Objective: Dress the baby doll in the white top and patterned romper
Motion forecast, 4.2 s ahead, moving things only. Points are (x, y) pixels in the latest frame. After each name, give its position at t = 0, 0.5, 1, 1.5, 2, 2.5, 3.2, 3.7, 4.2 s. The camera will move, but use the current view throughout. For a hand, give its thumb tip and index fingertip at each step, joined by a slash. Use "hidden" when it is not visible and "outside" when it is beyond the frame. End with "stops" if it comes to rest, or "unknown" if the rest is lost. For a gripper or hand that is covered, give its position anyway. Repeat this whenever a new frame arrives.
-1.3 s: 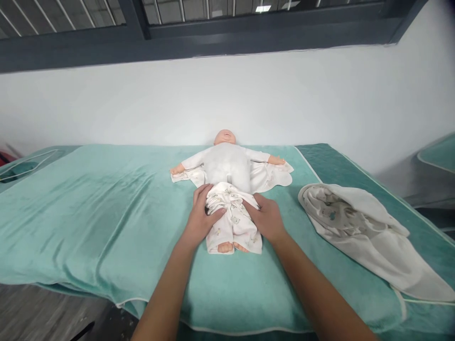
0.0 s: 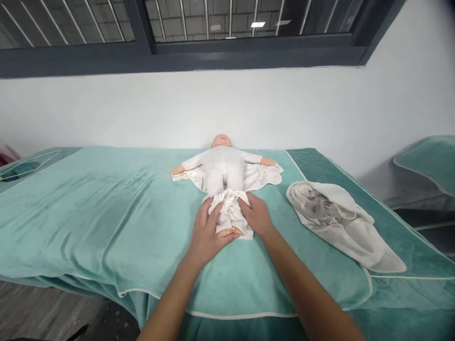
white baby pants with faint print: (231, 214) (230, 215) (231, 228) (225, 273) outside (216, 266) (187, 256) (203, 204) (191, 219)
left hand: (237, 233)/(224, 203) (227, 226)/(216, 197) (221, 239)/(219, 215) (210, 263)/(211, 247) unknown
right hand: (239, 199)/(246, 207) (233, 226)/(235, 210) (241, 234)/(249, 233) (247, 257)/(244, 257) (231, 266)/(275, 259) (253, 224)/(263, 225) (181, 199)/(188, 187) (222, 180)/(219, 180) (223, 186)/(225, 183)

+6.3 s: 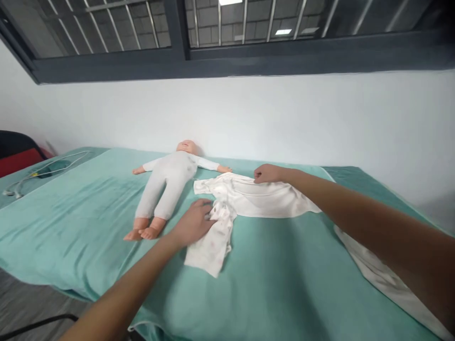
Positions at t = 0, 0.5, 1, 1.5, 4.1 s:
white baby pants with faint print: (213, 239) (294, 246) (403, 271) (300, 232) hidden
left hand: (222, 219)/(220, 219) (295, 218)/(293, 219) (373, 209)/(408, 215) (339, 305)/(318, 262) unknown
right hand: (256, 184)/(260, 182) (350, 227)/(343, 215) (399, 246)/(332, 218) (312, 218)/(286, 207) outside/(446, 257)

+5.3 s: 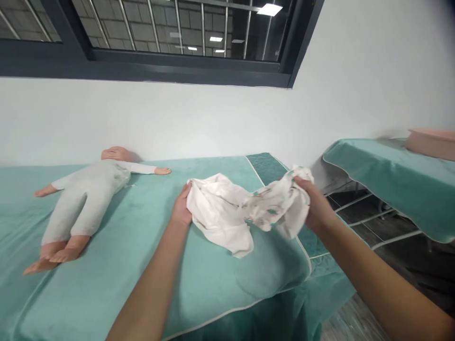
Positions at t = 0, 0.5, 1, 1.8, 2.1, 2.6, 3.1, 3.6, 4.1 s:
white baby top with teal print: (219, 210) (198, 212) (198, 214) (195, 228) (205, 208) (192, 205) (190, 220) (191, 217) (195, 205)
teal-patterned baby romper pants: (283, 203) (283, 217) (282, 229) (294, 227) stops
left hand: (194, 185)/(193, 183) (172, 191)/(175, 187) (180, 196)/(181, 189) (164, 181)/(174, 176) (138, 184)/(155, 171) (128, 181)/(130, 184) (157, 198)/(154, 191) (177, 198)/(173, 189) (183, 186)/(177, 180)

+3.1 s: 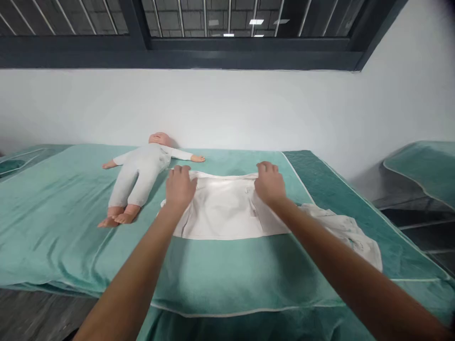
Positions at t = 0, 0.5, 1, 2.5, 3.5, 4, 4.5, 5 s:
white baby top with teal print: (226, 207) (225, 205) (227, 194) (231, 192) (231, 193) (229, 192) (219, 188) (225, 190)
left hand: (195, 180)/(194, 174) (212, 183)/(207, 175) (216, 173)/(210, 167) (215, 174)/(212, 169) (245, 163)/(243, 165) (238, 169)/(238, 163) (243, 182)/(240, 178) (248, 164)/(252, 167)
right hand: (262, 179)/(256, 169) (235, 185)/(237, 174) (239, 175)/(241, 167) (282, 170)/(281, 164) (255, 177)/(260, 186) (242, 200)/(239, 193) (232, 220)/(228, 198) (254, 191)/(257, 193)

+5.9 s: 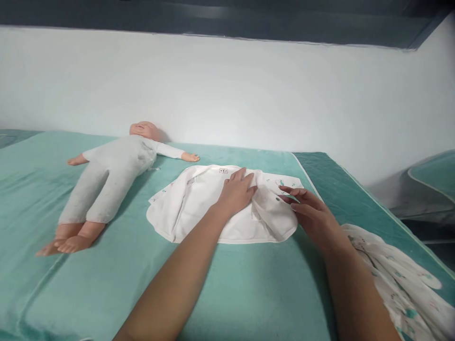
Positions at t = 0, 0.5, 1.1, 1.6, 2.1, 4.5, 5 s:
baby doll: (114, 164) (114, 164) (114, 164) (114, 164) (114, 164) (191, 159) (231, 188)
white baby top with teal print: (222, 208) (219, 208) (165, 253) (175, 223) (177, 234) (195, 217) (195, 217)
left hand: (255, 188)/(255, 177) (261, 200)/(262, 189) (159, 209)/(155, 206) (141, 204)/(141, 206) (182, 220)/(188, 219) (165, 158)/(178, 160) (216, 193)/(218, 190)
right hand: (290, 203)/(289, 196) (270, 208)/(269, 206) (214, 210)/(219, 191) (189, 194)/(194, 182) (190, 178)/(189, 170) (193, 121)/(200, 123) (231, 150)/(241, 140)

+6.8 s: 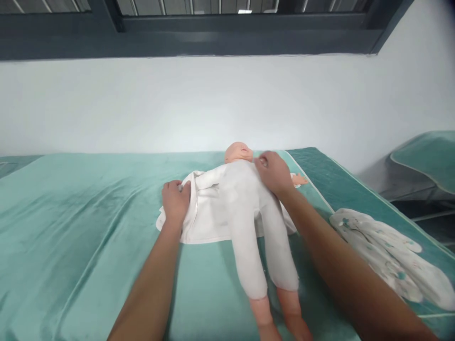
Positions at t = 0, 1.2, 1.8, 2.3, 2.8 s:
baby doll: (245, 193) (232, 196) (232, 195) (231, 199) (227, 203)
white baby top with teal print: (212, 213) (285, 212) (283, 204) (273, 205) (271, 192)
left hand: (187, 183)/(182, 183) (239, 157)/(238, 164) (264, 165)/(264, 157) (258, 172)/(265, 170) (256, 179)/(252, 177)
right hand: (253, 161)/(253, 164) (245, 180)/(247, 167) (245, 184)/(249, 178) (260, 179)/(266, 183) (286, 157)/(274, 167)

